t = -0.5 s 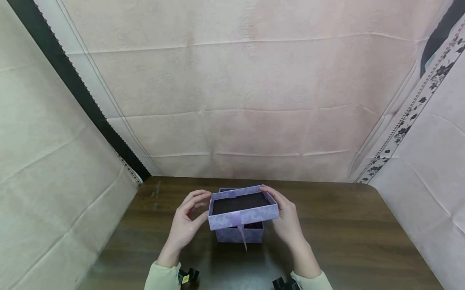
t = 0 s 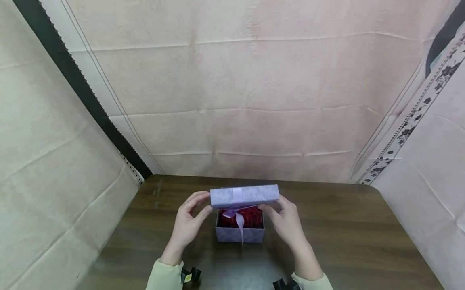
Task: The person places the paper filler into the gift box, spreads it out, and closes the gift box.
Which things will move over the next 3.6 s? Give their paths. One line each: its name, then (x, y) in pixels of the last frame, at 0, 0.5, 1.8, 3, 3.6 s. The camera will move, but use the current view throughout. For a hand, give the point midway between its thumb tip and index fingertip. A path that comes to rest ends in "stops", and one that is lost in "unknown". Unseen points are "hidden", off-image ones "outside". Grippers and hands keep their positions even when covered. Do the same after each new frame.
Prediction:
purple gift box lid with ribbon bow: (244, 198) (241, 193) (241, 201) (241, 206) (240, 207)
left hand: (210, 201) (210, 198) (217, 205) stops
right hand: (258, 200) (258, 198) (259, 208) stops

